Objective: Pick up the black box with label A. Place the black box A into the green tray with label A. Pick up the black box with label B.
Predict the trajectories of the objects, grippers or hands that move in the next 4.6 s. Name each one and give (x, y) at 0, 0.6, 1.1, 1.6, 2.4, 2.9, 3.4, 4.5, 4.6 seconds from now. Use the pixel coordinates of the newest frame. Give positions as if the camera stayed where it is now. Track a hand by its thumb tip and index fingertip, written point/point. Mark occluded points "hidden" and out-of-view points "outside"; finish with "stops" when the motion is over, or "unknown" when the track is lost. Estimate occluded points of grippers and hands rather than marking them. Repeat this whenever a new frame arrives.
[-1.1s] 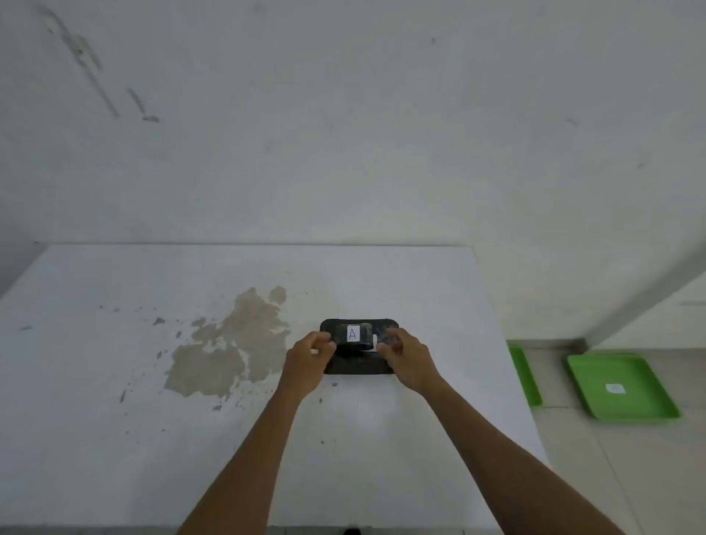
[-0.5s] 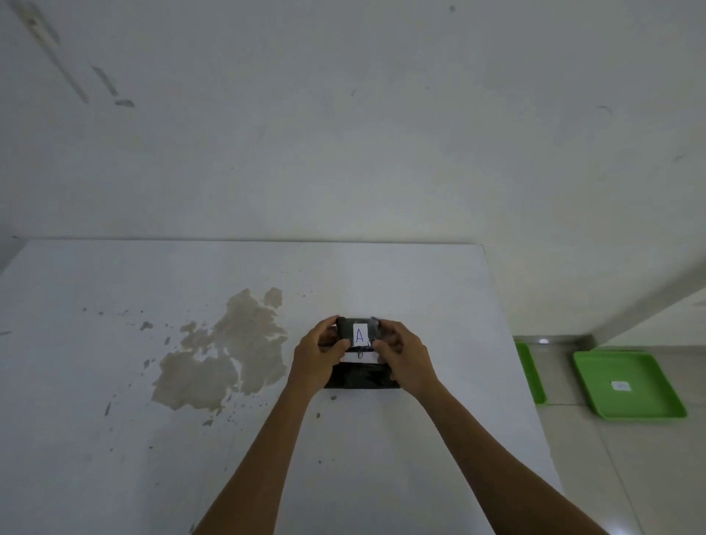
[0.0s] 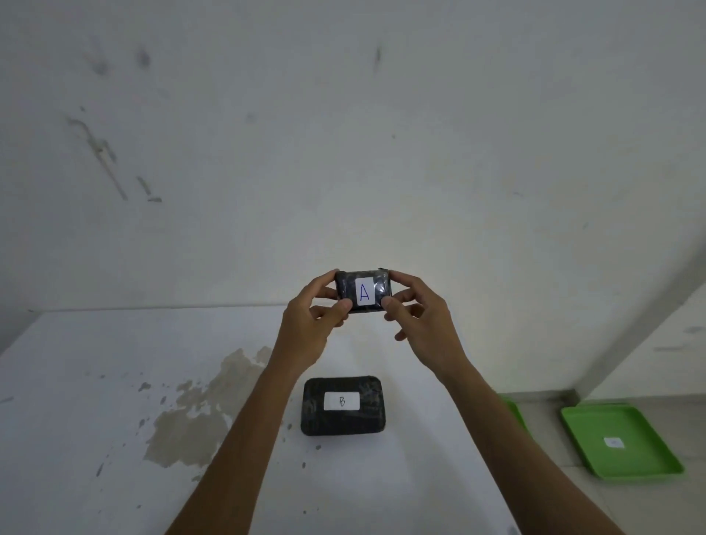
small black box labeled A: (363, 290) (439, 317) (638, 385) (598, 370) (495, 415) (481, 418) stops
left hand: (347, 300)/(335, 273) (422, 327)/(409, 292) (628, 396)/(602, 362) (592, 376)/(572, 357) (490, 419)/(482, 410) (478, 424)/(472, 415) (498, 429)/(493, 427) (487, 445)/(469, 427) (452, 451)/(434, 432)
right hand: (388, 298)/(390, 273) (469, 329)/(469, 300) (671, 399)/(660, 369) (622, 375)/(613, 360) (505, 419)/(503, 412) (489, 420)/(488, 415) (516, 422)/(516, 417) (535, 421)/(513, 390) (504, 426)/(485, 394)

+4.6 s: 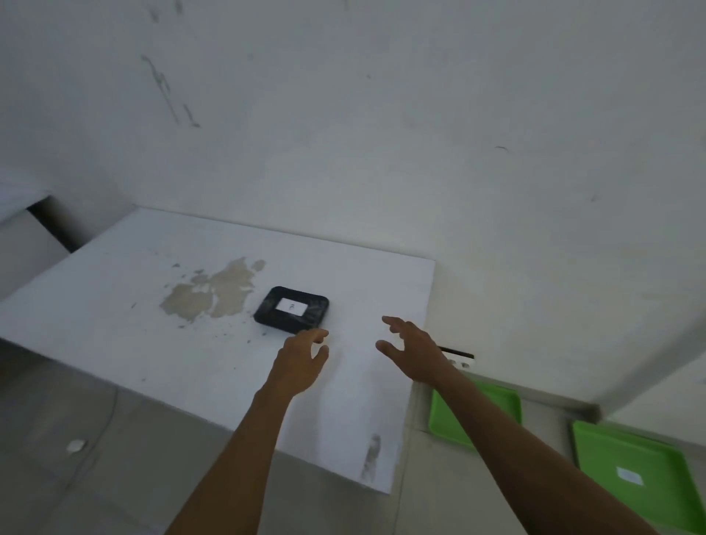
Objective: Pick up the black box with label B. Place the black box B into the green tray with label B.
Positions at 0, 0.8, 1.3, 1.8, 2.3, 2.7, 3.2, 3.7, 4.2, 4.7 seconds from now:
large black box labeled B: (292, 309) (292, 309) (296, 294) (347, 289) (558, 388) outside outside outside (646, 453) (624, 452)
left hand: (326, 346)/(326, 334) (250, 313)/(252, 299) (263, 295)/(265, 283) (305, 289)/(309, 264) (501, 386)/(498, 344) (705, 445)/(683, 395) outside outside/(705, 421) (635, 457)/(618, 438) (608, 460)/(599, 440)
right hand: (379, 343)/(384, 320) (300, 322)/(321, 319) (311, 304)/(327, 300) (368, 310)/(387, 299) (610, 436)/(631, 420) outside outside outside (675, 468)/(677, 460) (647, 472)/(652, 456)

